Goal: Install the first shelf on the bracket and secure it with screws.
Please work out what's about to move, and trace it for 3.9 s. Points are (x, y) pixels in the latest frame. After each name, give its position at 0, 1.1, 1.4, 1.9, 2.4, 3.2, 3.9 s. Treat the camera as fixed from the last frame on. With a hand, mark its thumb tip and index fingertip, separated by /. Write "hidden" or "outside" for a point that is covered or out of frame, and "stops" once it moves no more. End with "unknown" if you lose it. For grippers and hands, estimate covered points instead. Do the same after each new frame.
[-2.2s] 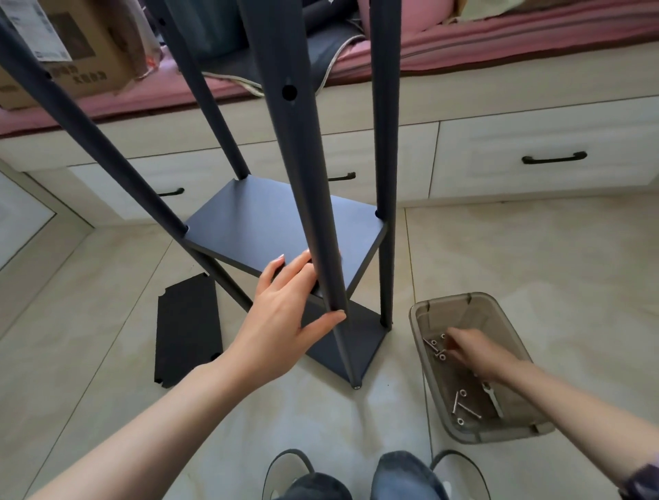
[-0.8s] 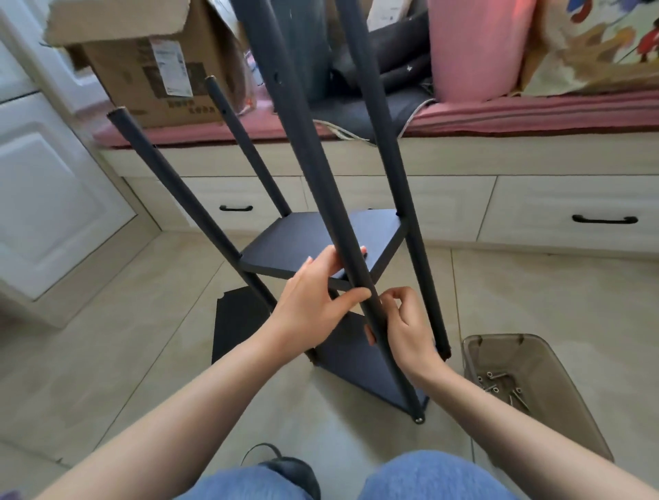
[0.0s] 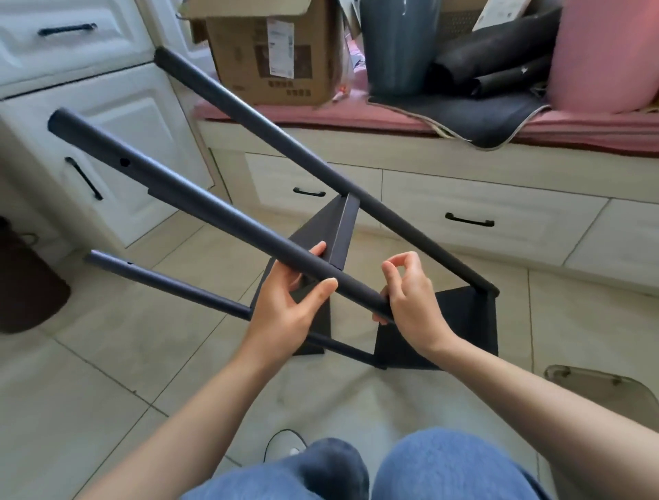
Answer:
dark metal shelf rack: (321, 253) (280, 337) (272, 340) (257, 346) (257, 341) stops
left hand: (335, 282)/(321, 244) (254, 351)/(250, 339) (245, 370)/(245, 355) (240, 383)/(221, 389) (245, 388)/(245, 321) (243, 395)/(263, 334) (248, 392)/(260, 330)
right hand: (384, 263)/(386, 268) (306, 306)/(312, 311) (295, 325)/(301, 335) (264, 322)/(261, 331) (267, 333)/(266, 345) (282, 357)/(287, 365) (259, 362)/(259, 364)

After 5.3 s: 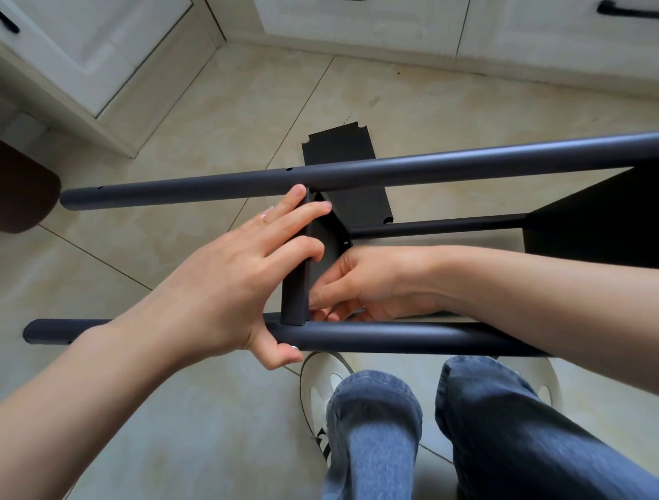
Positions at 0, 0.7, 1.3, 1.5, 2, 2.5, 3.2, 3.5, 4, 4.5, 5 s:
left hand: (293, 359)/(307, 267) (295, 358)/(307, 261) (297, 358)/(307, 265) (297, 358)/(306, 267) (299, 356)/(308, 268) (300, 354)/(309, 266) (296, 355)/(308, 265) (299, 352)/(309, 263) (298, 352)/(306, 197) (295, 355)/(301, 196) (299, 360)/(309, 211)

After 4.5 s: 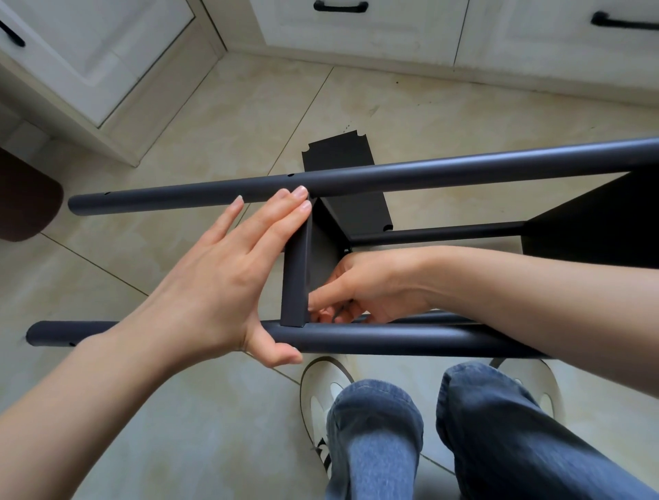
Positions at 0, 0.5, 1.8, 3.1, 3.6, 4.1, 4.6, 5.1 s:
dark metal shelf rack: (309, 263) (310, 263) (310, 262) (310, 258) (311, 255) (315, 254) (317, 253) (324, 261)
left hand: (294, 365)/(301, 207) (299, 372)/(309, 221) (297, 368)/(302, 192) (295, 361)/(296, 189) (295, 348)/(288, 204) (309, 367)/(293, 201) (310, 345)/(298, 201) (333, 328)/(277, 224)
right hand: (300, 308)/(315, 322) (303, 315)/(309, 321) (301, 313)/(306, 321) (302, 310)/(312, 320) (305, 313)/(312, 317) (302, 309)/(310, 316) (307, 297)/(308, 304) (398, 167)/(390, 183)

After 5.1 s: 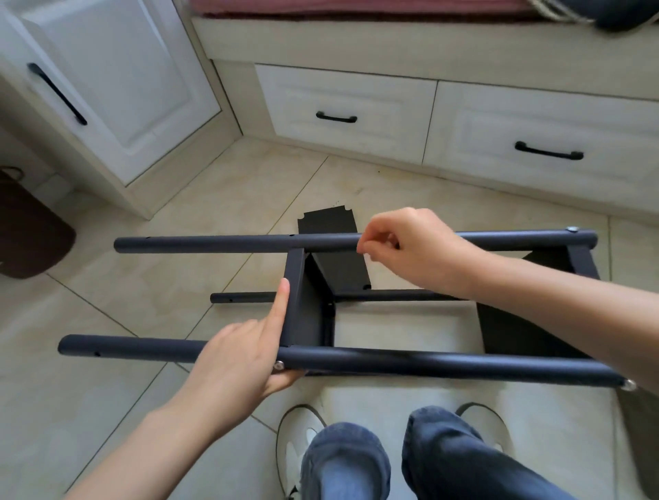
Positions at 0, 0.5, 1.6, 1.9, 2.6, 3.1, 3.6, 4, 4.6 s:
dark metal shelf rack: (309, 304) (309, 301) (467, 161) (590, 133) outside (653, 274) (621, 274) (628, 263) (626, 259)
left hand: (312, 362)/(278, 274) (297, 358)/(278, 277) (376, 198)/(568, 97) (438, 154)/(633, 110) (561, 281)/outside (504, 337)/(640, 320) (459, 360)/(476, 359) (491, 351)/(495, 336) (494, 348)/(493, 332)
right hand: (365, 240)/(360, 251) (358, 242)/(363, 238) (599, 192)/(592, 183) outside outside outside outside outside outside

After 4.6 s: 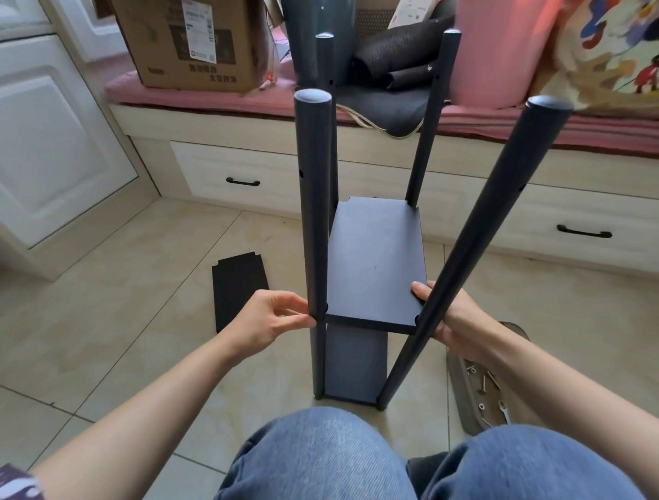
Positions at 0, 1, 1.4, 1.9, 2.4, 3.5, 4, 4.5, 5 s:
dark metal shelf rack: (375, 263) (377, 259) (381, 262) (393, 257) (393, 257) (386, 258) (389, 257) stops
left hand: (314, 324)/(314, 315) (333, 323)/(335, 272) (337, 325)/(338, 271) (348, 309)/(344, 261) (359, 202)/(338, 190) (359, 238)/(348, 212) (337, 320)/(337, 308) (342, 327)/(352, 300) (340, 321)/(347, 296)
right hand: (408, 286)/(406, 295) (413, 280)/(403, 279) (418, 281)/(410, 281) (430, 273)/(417, 270) (429, 272)/(417, 267) (428, 273)/(417, 275) (430, 274)/(421, 279) (427, 272)/(420, 276) (427, 273)/(417, 274)

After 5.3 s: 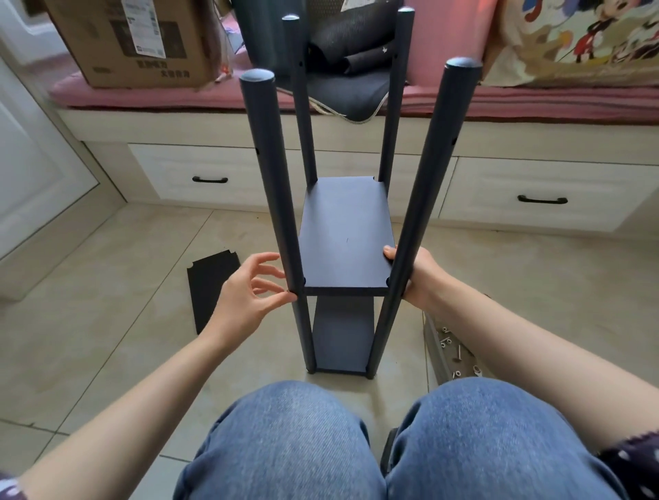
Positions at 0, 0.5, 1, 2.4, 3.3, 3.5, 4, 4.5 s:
dark metal shelf rack: (345, 235) (336, 238) (335, 237) (350, 230) (360, 232) stops
left hand: (297, 298)/(281, 259) (380, 326)/(366, 266) (392, 300)/(380, 257) (359, 290)/(356, 256) (372, 290)/(361, 257) (378, 289)/(364, 257) (381, 290)/(376, 260) (382, 290)/(374, 260)
right hand: (387, 259)/(393, 260) (374, 274)/(369, 271) (370, 267)/(365, 270) (465, 343)/(460, 347) (408, 374)/(401, 370) (416, 400)/(406, 388) (425, 390)/(417, 389) (425, 381)/(419, 383)

